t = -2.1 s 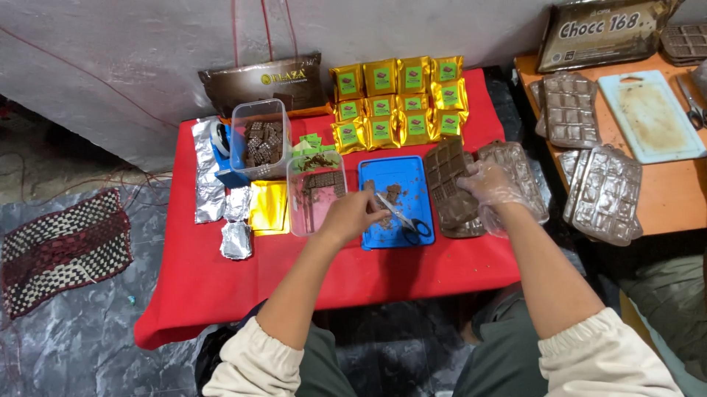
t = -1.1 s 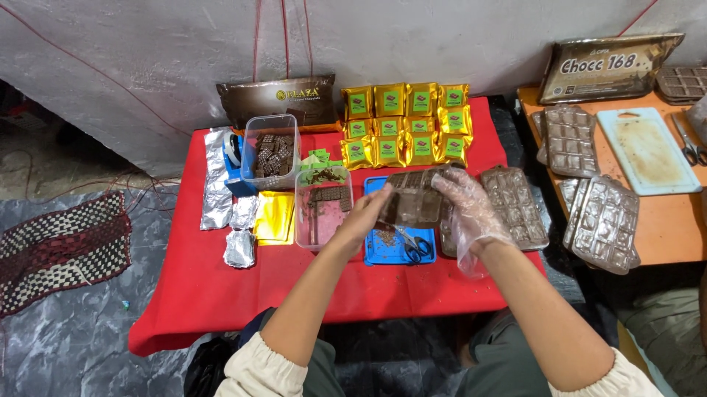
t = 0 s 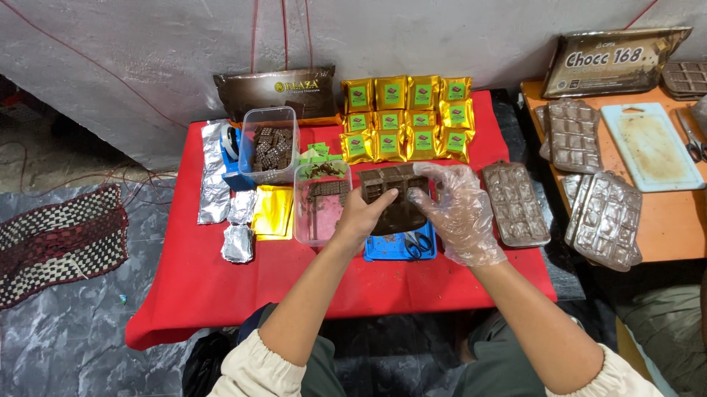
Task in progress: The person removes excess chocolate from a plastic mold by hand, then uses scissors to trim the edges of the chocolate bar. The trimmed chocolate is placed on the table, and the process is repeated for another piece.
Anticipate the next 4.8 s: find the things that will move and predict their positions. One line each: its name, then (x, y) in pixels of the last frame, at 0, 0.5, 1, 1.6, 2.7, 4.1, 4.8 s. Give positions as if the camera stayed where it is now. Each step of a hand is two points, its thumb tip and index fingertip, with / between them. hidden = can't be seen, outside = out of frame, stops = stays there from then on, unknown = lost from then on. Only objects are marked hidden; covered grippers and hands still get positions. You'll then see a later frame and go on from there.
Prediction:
brown flexible chocolate mold: (395, 198) (395, 204) (398, 207) (404, 212) (396, 218) (387, 212) (387, 216)
left hand: (402, 191)/(393, 184) (406, 195)/(394, 190) (404, 202)/(393, 186) (401, 195)/(398, 188) (393, 197)/(392, 188) (381, 193)/(381, 182) (383, 197)/(383, 187)
right hand: (410, 191)/(422, 168) (410, 193)/(411, 182) (409, 195)/(408, 185) (403, 196)/(404, 187) (393, 194)/(396, 186) (387, 198)/(384, 177) (390, 208)/(387, 185)

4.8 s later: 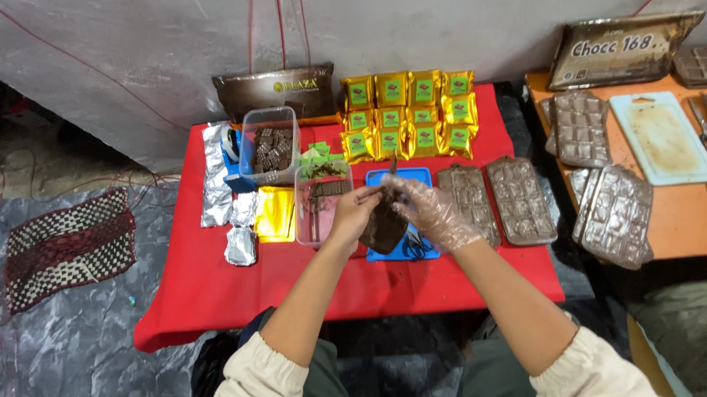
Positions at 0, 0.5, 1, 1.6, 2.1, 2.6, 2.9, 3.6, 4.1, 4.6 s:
brown flexible chocolate mold: (386, 215) (385, 219) (386, 200) (385, 203) (387, 204) (387, 203) (388, 197) (392, 198) (387, 190) (386, 189)
right hand: (388, 207)/(385, 184) (388, 205)/(378, 185) (392, 189)/(391, 183) (386, 190)/(390, 191) (384, 190)/(388, 191) (389, 190)/(389, 188) (401, 182)/(395, 185) (405, 182)/(403, 164) (396, 177)/(402, 161) (386, 187)/(390, 187)

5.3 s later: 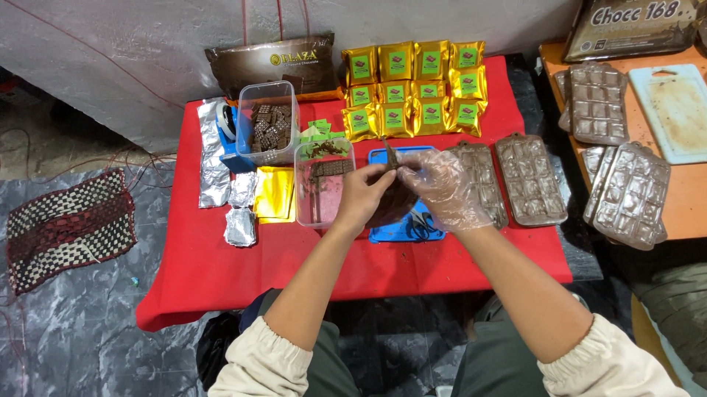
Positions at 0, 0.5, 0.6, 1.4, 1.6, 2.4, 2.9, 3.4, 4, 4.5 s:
brown flexible chocolate mold: (392, 187) (387, 169) (382, 165) (388, 172) (381, 166) (396, 195) (399, 194) (393, 180) (401, 177) (403, 192)
left hand: (396, 171)/(394, 166) (378, 163)/(383, 161) (366, 164)/(372, 162) (380, 171)/(379, 157) (368, 170)/(360, 153) (391, 172)/(394, 171) (393, 174)/(399, 169) (371, 162)/(378, 160) (397, 168)/(390, 156) (397, 174)/(399, 163)
right hand: (401, 166)/(401, 158) (407, 157)/(411, 162) (413, 154)/(420, 166) (412, 161)/(410, 153) (419, 159)/(418, 157) (397, 167)/(396, 160) (394, 173)/(394, 163) (421, 159)/(423, 160) (406, 158)/(410, 162) (397, 162)/(402, 155)

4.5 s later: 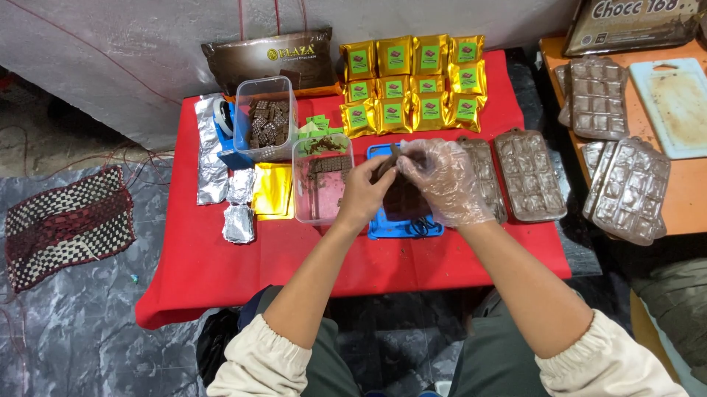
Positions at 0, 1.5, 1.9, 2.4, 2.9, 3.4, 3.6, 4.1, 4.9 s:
brown flexible chocolate mold: (403, 187) (404, 193) (402, 183) (387, 163) (396, 177) (393, 173) (396, 194) (387, 162) (390, 156)
left hand: (397, 169)/(399, 158) (398, 171)/(406, 157) (392, 162)/(396, 151) (376, 151)/(377, 140) (395, 165)/(397, 153) (389, 165)/(393, 157) (387, 164)/(391, 161) (377, 154)/(382, 148) (387, 159)/(385, 151)
right hand: (397, 158)/(402, 150) (397, 163)/(401, 164) (410, 149)/(411, 146) (412, 161)/(417, 171) (393, 157)/(397, 149) (400, 161)/(403, 139) (396, 157)/(399, 158) (422, 140)/(420, 130) (399, 145)/(413, 124)

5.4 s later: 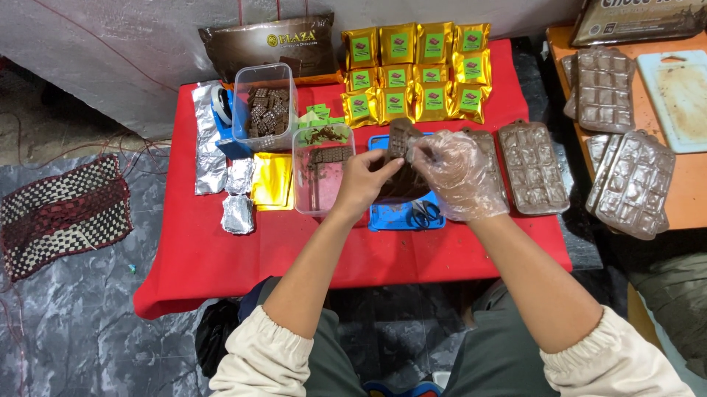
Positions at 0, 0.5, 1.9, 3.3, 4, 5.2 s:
brown flexible chocolate mold: (402, 169) (401, 175) (380, 132) (400, 163) (399, 166) (401, 168)
left hand: (406, 161)/(405, 157) (397, 155)/(397, 156) (360, 135)/(359, 135) (400, 152)/(398, 144) (392, 149)/(386, 142) (396, 153)/(392, 146)
right hand: (414, 146)/(416, 142) (413, 147)/(408, 141) (423, 138)/(423, 120) (401, 151)/(405, 147) stops

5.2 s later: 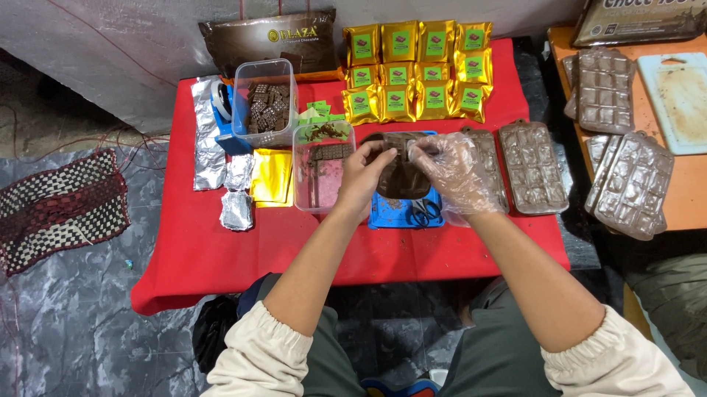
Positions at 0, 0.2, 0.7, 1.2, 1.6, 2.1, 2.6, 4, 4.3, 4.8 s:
brown flexible chocolate mold: (402, 167) (401, 162) (413, 165) (413, 169) (421, 165) (415, 161) (406, 152) (389, 148) stops
left hand: (396, 151)/(393, 144) (382, 152)/(380, 143) (398, 152)/(393, 139) (404, 152)/(405, 151) (411, 156)/(408, 145) (397, 149)/(397, 140) (400, 153)/(395, 147) (392, 141)/(383, 133) (390, 143)/(382, 136) (386, 138)/(381, 133)
right hand: (408, 148)/(408, 149) (419, 138)/(413, 137) (406, 148)/(410, 143) (409, 161)/(415, 151) (403, 159)/(411, 143) (406, 146)/(419, 140) (423, 139)/(431, 133) (430, 146)/(426, 141) (429, 147)/(426, 141) (411, 185)/(410, 165)

